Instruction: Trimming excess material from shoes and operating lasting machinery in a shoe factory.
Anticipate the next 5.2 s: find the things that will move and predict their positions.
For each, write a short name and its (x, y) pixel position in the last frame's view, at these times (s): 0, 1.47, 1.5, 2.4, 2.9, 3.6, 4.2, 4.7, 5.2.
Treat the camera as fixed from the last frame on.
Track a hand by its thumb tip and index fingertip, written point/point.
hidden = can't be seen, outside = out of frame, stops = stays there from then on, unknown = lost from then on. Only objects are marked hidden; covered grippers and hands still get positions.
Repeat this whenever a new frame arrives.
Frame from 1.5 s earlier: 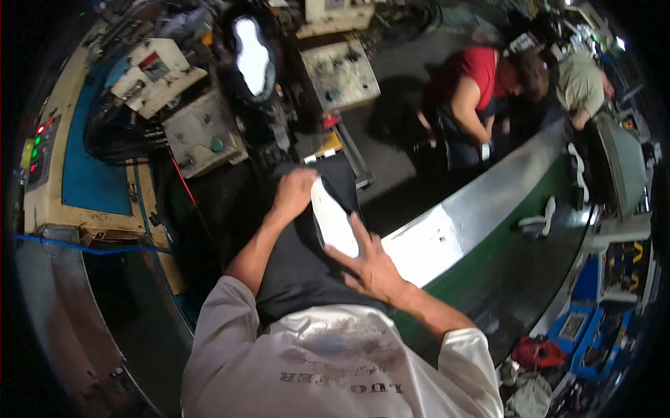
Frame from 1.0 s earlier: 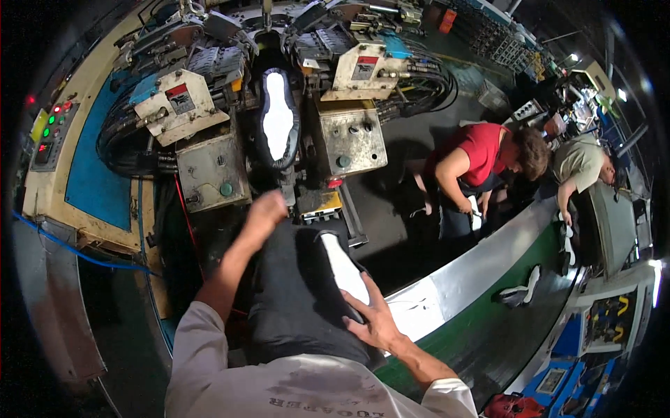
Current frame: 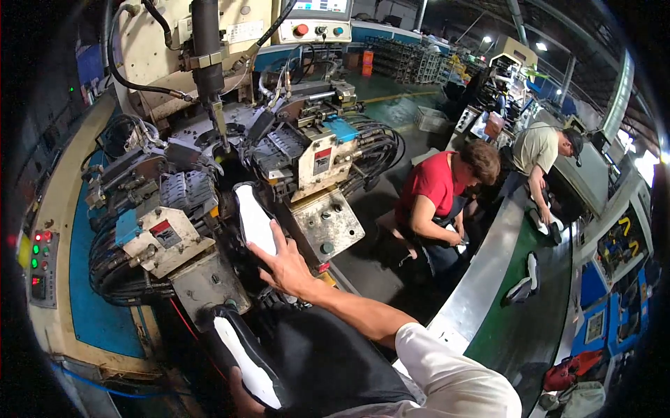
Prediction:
black shoe with white insole: (254, 222) (245, 190) stops
black shoe with white insole: (247, 361) (290, 322) (292, 325) (333, 362) (334, 362) stops
metal lasting pliers: (432, 345) (432, 345) (432, 345) (437, 341) (442, 346) (350, 345) (354, 341) (349, 337) (346, 345)
left hand: (248, 378)/(243, 368) (292, 343)/(265, 317) (296, 346)/(265, 318) (324, 340)/(307, 333) (332, 352)/(316, 347) (338, 356)/(311, 342) (340, 355)/(315, 338) (335, 349)/(314, 339) (335, 373)/(313, 362)
right hand: (265, 274)/(250, 244) (255, 222)/(244, 195) (262, 230)/(251, 205) (429, 340)/(439, 342) (445, 343)/(444, 344) (358, 354)/(367, 351) (375, 343)/(375, 341) (353, 343)/(362, 338) (352, 352)/(362, 349)

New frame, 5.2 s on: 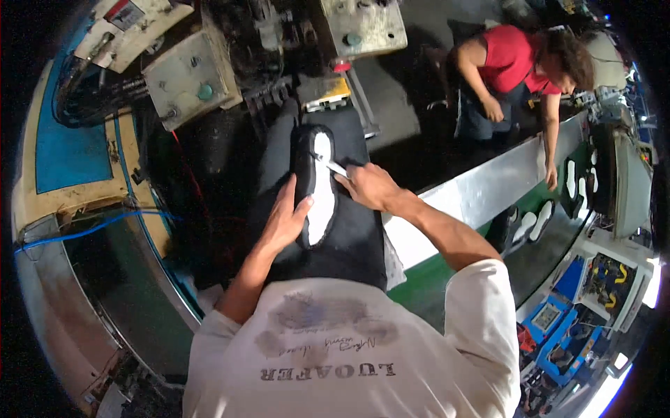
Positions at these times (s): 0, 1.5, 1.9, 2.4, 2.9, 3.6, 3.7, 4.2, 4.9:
black shoe with white insole: outside outside outside (315, 184) (320, 186) (260, 216) (194, 242) (98, 255) hidden
metal lasting pliers: (335, 167) (327, 190) (336, 191) (346, 206) (339, 207) (387, 182) (384, 188) (417, 198) (421, 230)
left hand: (309, 202)/(289, 179) (161, 172)/(167, 169) outside (314, 168)/(311, 147) (316, 205)/(297, 177) (275, 243)/(265, 198) (219, 258)/(208, 235) (147, 214)/(146, 204) (313, 152)/(319, 140)
right hand: (339, 179)/(354, 181) (336, 207)/(345, 198) (340, 209)/(348, 201) (354, 224)/(364, 226) (349, 221)/(358, 221) (383, 197)/(381, 187) (381, 199)/(381, 197) (406, 206)/(407, 205) (463, 261)/(479, 263)

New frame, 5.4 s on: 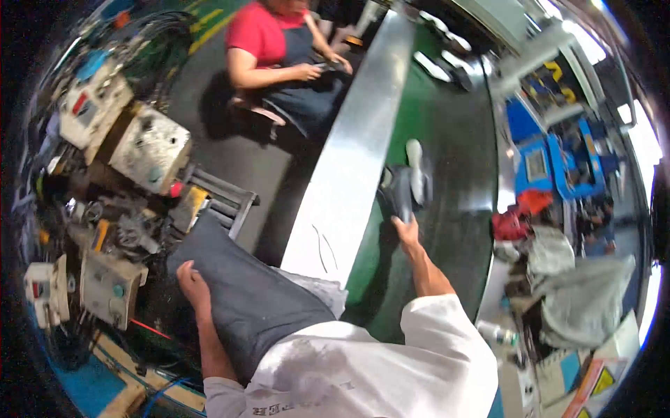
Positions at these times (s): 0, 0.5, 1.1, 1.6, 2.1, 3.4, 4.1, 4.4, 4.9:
black shoe with white insole: (398, 194) (289, 254) (226, 315) (223, 309) (210, 289) (67, 218) (46, 188) (45, 180) (51, 204)
left hand: (195, 272)/(193, 262) (244, 207)/(253, 196) (190, 269)/(188, 260) (194, 261)/(195, 254) (186, 257)/(190, 249) (175, 259)/(173, 255) (177, 256)/(177, 253) (178, 255)/(180, 253) (164, 258)/(165, 253)
right hand: (393, 219)/(402, 213) (310, 278)/(319, 252) (204, 283)/(206, 255) (235, 301)/(213, 264) (271, 312)/(242, 304) (105, 257)/(78, 236) (62, 224)/(46, 200) (59, 222)/(47, 197) (388, 254)/(396, 244)

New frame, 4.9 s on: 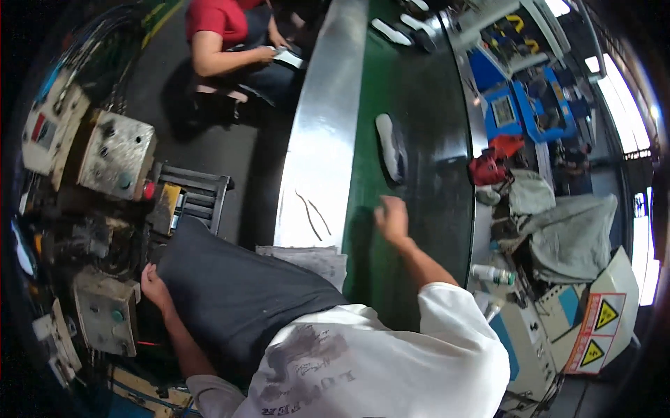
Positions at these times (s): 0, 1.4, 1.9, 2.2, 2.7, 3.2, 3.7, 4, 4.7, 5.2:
metal lasting pliers: (312, 214) (312, 214) (312, 214) (312, 214) (312, 214) (311, 201) (300, 208) (218, 264) (219, 265) (201, 274)
black shoe with white insole: (390, 148) (223, 308) (222, 316) (221, 315) (218, 287) (217, 286) (218, 284) stops
left hand: (150, 268)/(149, 262) (187, 298)/(170, 278) (184, 298)/(172, 274) (185, 293)/(169, 278) (204, 282)/(190, 267) (219, 289)/(205, 281) (228, 293)/(208, 283) (226, 281)/(197, 284) (207, 275)/(204, 279) (225, 291)/(206, 286)
right hand: (375, 211)/(382, 199) (248, 284)/(243, 274) (208, 303)/(185, 265) (206, 301)/(182, 266) (223, 266)/(225, 260) (305, 210)/(317, 188) (300, 200)/(295, 212) (237, 258)/(250, 248) (235, 258)/(248, 246) (219, 276)/(232, 265)

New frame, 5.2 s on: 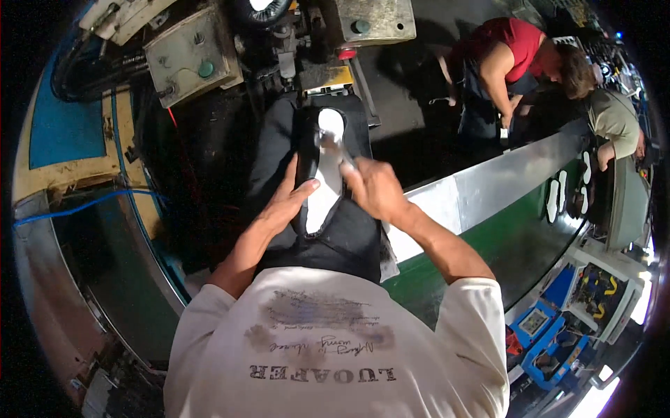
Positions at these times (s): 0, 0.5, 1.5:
metal lasting pliers: (339, 153) (353, 179) (335, 180)
black shoe with white insole: (325, 172) (295, 183) (324, 160)
left hand: (317, 182)/(298, 157) (266, 206)/(266, 151) (323, 200)/(297, 162)
right hand: (341, 171)/(353, 177) (360, 194)/(373, 203) (346, 191)/(357, 179)

